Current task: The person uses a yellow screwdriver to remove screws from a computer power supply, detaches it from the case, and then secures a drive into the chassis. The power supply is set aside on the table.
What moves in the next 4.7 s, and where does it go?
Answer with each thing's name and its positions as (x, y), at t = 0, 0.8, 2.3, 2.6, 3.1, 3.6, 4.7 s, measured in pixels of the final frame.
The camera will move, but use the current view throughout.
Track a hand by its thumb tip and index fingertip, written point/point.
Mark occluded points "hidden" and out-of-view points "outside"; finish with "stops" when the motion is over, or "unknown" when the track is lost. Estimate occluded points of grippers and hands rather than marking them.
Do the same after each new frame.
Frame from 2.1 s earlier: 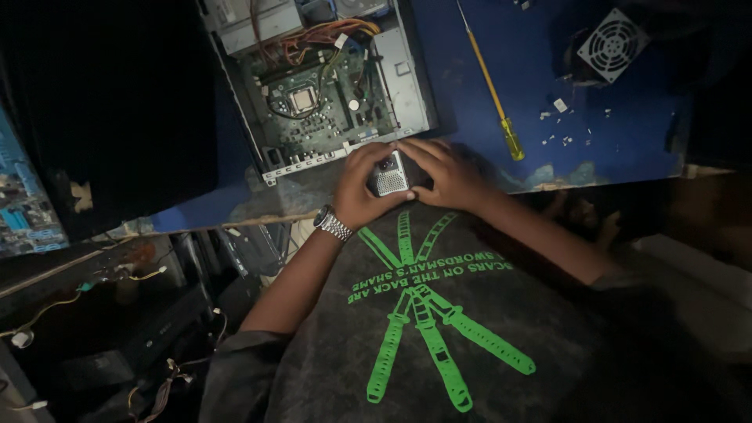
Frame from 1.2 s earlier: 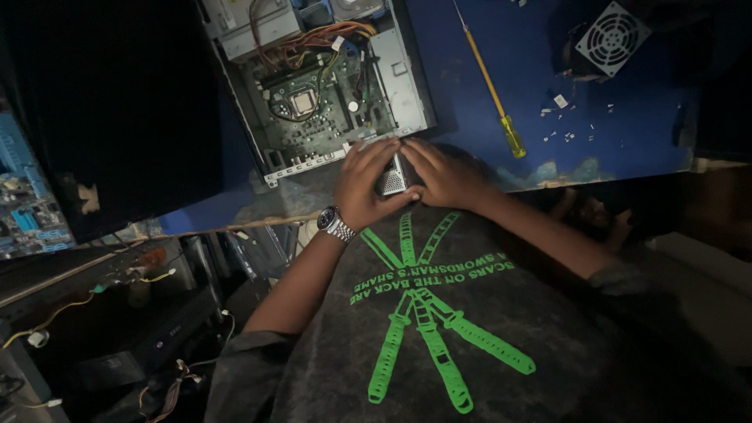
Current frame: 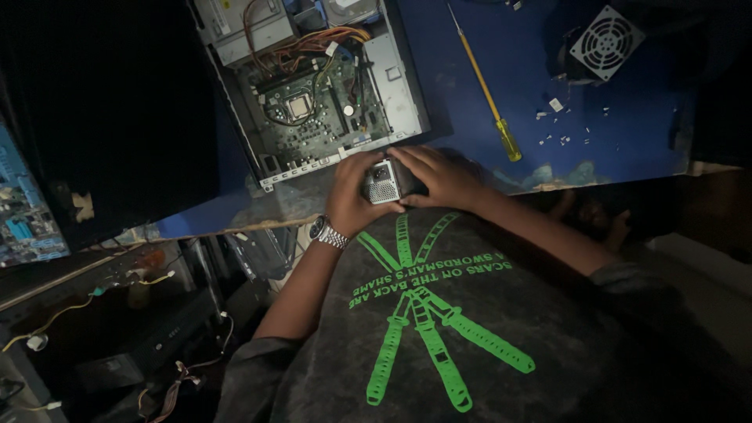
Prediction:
gray metal power supply with cables: (388, 181) (389, 188) (395, 201) (395, 199) (397, 196) (399, 195) (399, 186)
left hand: (402, 213)/(378, 155) (405, 207)/(383, 169) (407, 231)/(383, 181) (404, 229)/(382, 180) (399, 228)/(389, 180) (402, 221)/(398, 186) (403, 197)/(392, 178)
right hand: (402, 204)/(392, 149) (411, 207)/(395, 160) (414, 224)/(408, 182) (417, 191)/(427, 144) (414, 197)/(423, 164) (403, 216)/(416, 174) (417, 180)/(417, 155)

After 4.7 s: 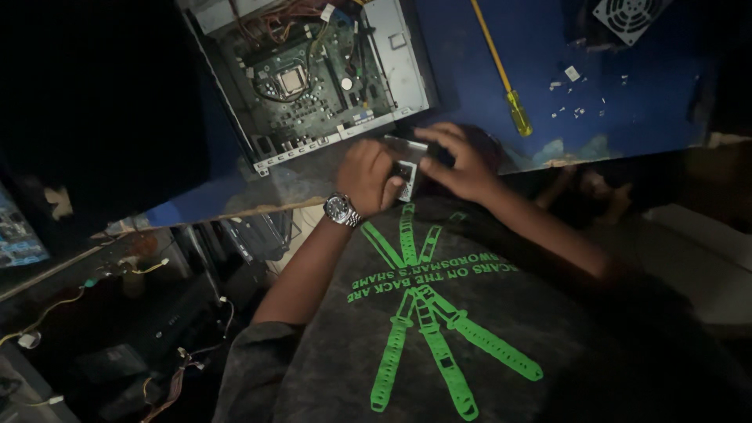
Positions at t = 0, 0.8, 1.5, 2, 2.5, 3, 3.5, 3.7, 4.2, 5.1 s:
gray metal power supply with cables: (403, 166) (415, 172) (415, 172) (414, 174) (434, 182) (461, 192) (611, 193) (651, 211) outside outside
left hand: (408, 178)/(395, 157) (400, 168)/(396, 146) (424, 194)/(402, 144) (411, 188)/(409, 145) (426, 203)/(407, 149) (452, 219)/(449, 140) (368, 161)/(365, 139) (361, 162)/(360, 145) (368, 151)/(369, 135) (334, 171)/(337, 161)
right hand: (421, 159)/(420, 131) (441, 181)/(448, 171) (561, 123)/(566, 123) (629, 103)/(644, 100) (449, 192)/(453, 132) (448, 204)/(470, 168) (574, 218)/(576, 199) (605, 231)/(613, 209) (667, 132)/(741, 121) outside

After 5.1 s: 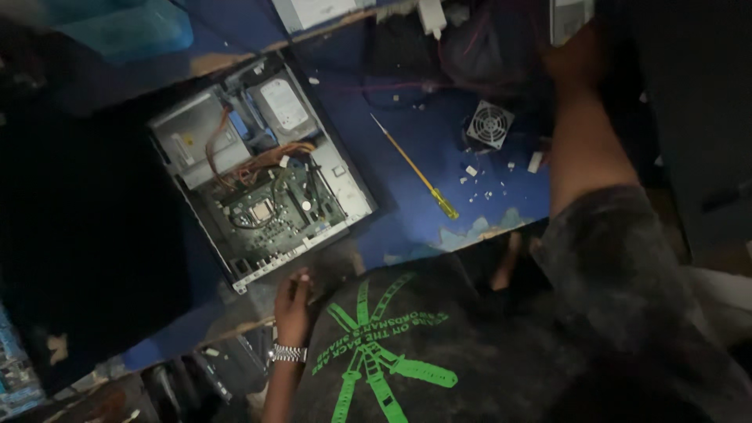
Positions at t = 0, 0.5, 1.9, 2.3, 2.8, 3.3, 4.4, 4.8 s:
gray metal power supply with cables: (570, 20) (554, 68) (512, 63) stops
open desktop computer case: (261, 167) (261, 167) (262, 160) (266, 162) (275, 160) (310, 168) (303, 203) (298, 207)
left hand: (304, 276)/(307, 267) (302, 274)/(305, 267) (279, 271)/(269, 252) (274, 266)/(267, 255) (289, 269)/(283, 259) (286, 254)/(293, 230) (345, 265)/(340, 259) (358, 276)/(350, 262)
right hand: (525, 26)/outside (519, 72)/(582, 29) (365, 195)/(394, 186) (351, 209)/(352, 220) (363, 196)/(362, 208) (411, 172)/(409, 187) (392, 206)/(399, 191) (397, 196)/(398, 184)

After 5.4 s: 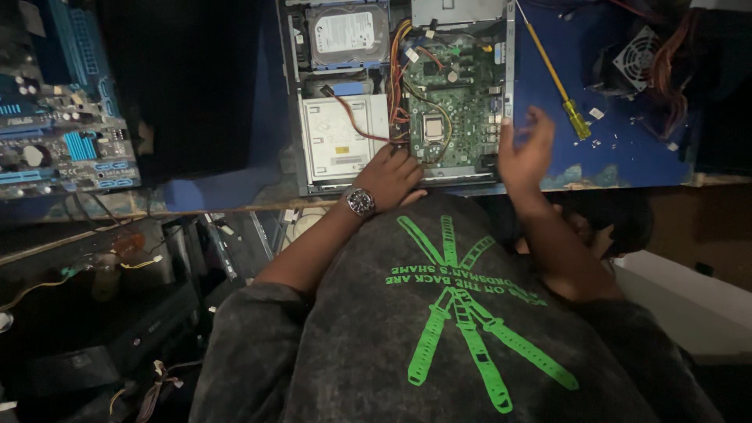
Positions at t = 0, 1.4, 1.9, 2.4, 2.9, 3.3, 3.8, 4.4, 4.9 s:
long yellow screwdriver: (553, 72) (553, 72) (553, 72) (553, 72) (575, 66) (606, 89) (572, 191) (586, 261) (607, 228)
left hand: (425, 195)/(415, 172) (421, 193)/(410, 164) (421, 196)/(410, 161) (410, 196)/(403, 154) (396, 187)/(388, 152) (394, 167)/(394, 149) (493, 172)/(495, 166) (558, 155)/(559, 140) (568, 142)/(563, 136)
right hand: (507, 119)/(529, 106) (457, 390)/(507, 357) (469, 211)/(510, 218) (520, 167)/(529, 163) (541, 112)/(560, 102) (551, 149)/(556, 146) (524, 234)/(532, 252) (532, 303)/(527, 306) (552, 271)/(555, 289)

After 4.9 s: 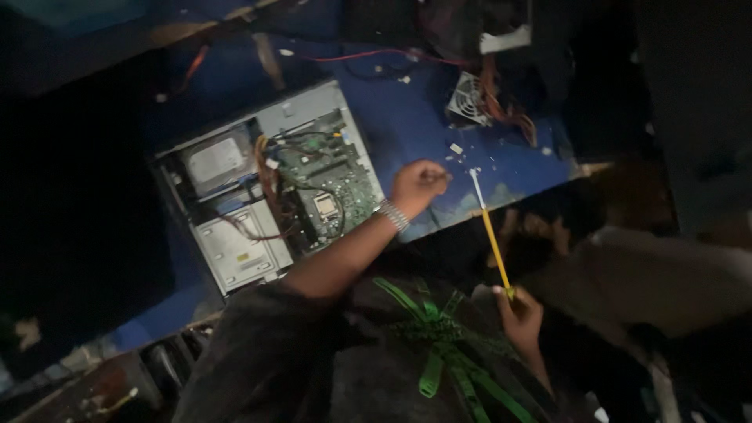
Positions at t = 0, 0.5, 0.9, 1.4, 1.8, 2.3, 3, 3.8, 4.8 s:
long yellow screwdriver: (496, 250) (420, 218) (403, 223) (382, 238) (351, 246) (302, 278) (249, 299) (264, 267) (266, 267)
small metal screw: (450, 177) (340, 180) (326, 192) (311, 203) (292, 198) (306, 206) hidden hidden hidden
left hand: (453, 174)/(448, 169) (324, 187)/(328, 176) (321, 199)/(323, 186) (303, 209)/(306, 197) (288, 205)/(292, 194) (298, 210)/(304, 202) (337, 239)/(342, 235) (346, 238)/(347, 230) (343, 234)/(349, 226)
right hand: (497, 288)/(505, 304) (466, 239)/(479, 239) (459, 239)/(471, 238) (452, 256)/(457, 254) (478, 244)/(466, 238) (475, 305)/(473, 290) (360, 264)/(352, 250) (333, 240)/(333, 228) (331, 250)/(329, 239)

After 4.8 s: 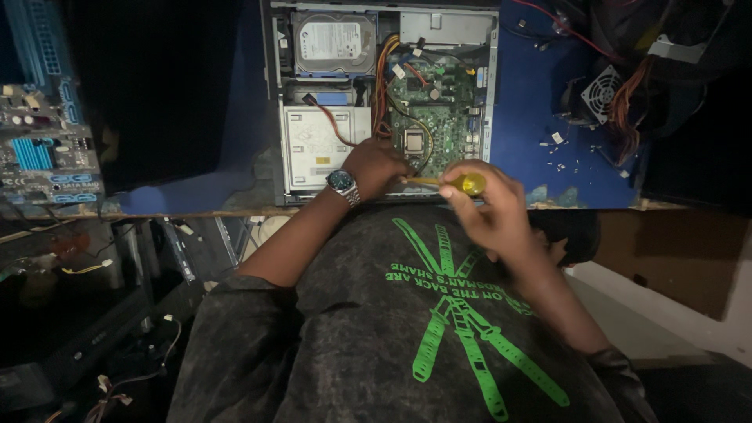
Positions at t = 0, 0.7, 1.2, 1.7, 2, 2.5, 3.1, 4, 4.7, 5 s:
long yellow screwdriver: (437, 181) (435, 199) (430, 192) (443, 194) (446, 200) (442, 192) (433, 187) (432, 180) (463, 224) (485, 246)
left hand: (403, 182)/(411, 176) (405, 195)/(422, 188) (420, 194)/(430, 182) (425, 193)/(434, 183) (433, 199)/(437, 186) (439, 195)/(448, 178) (434, 198)/(452, 170) (421, 188)/(437, 170) (425, 207)/(428, 198) (496, 222)/(511, 214)
right hand: (443, 191)/(445, 179) (406, 202)/(454, 201) (440, 221)/(446, 199) (454, 240)/(439, 213) (423, 209)/(457, 198) (439, 210)/(450, 172) (445, 221)/(436, 194) (425, 189)/(439, 174) (513, 271)/(521, 248) (489, 285)/(487, 280)

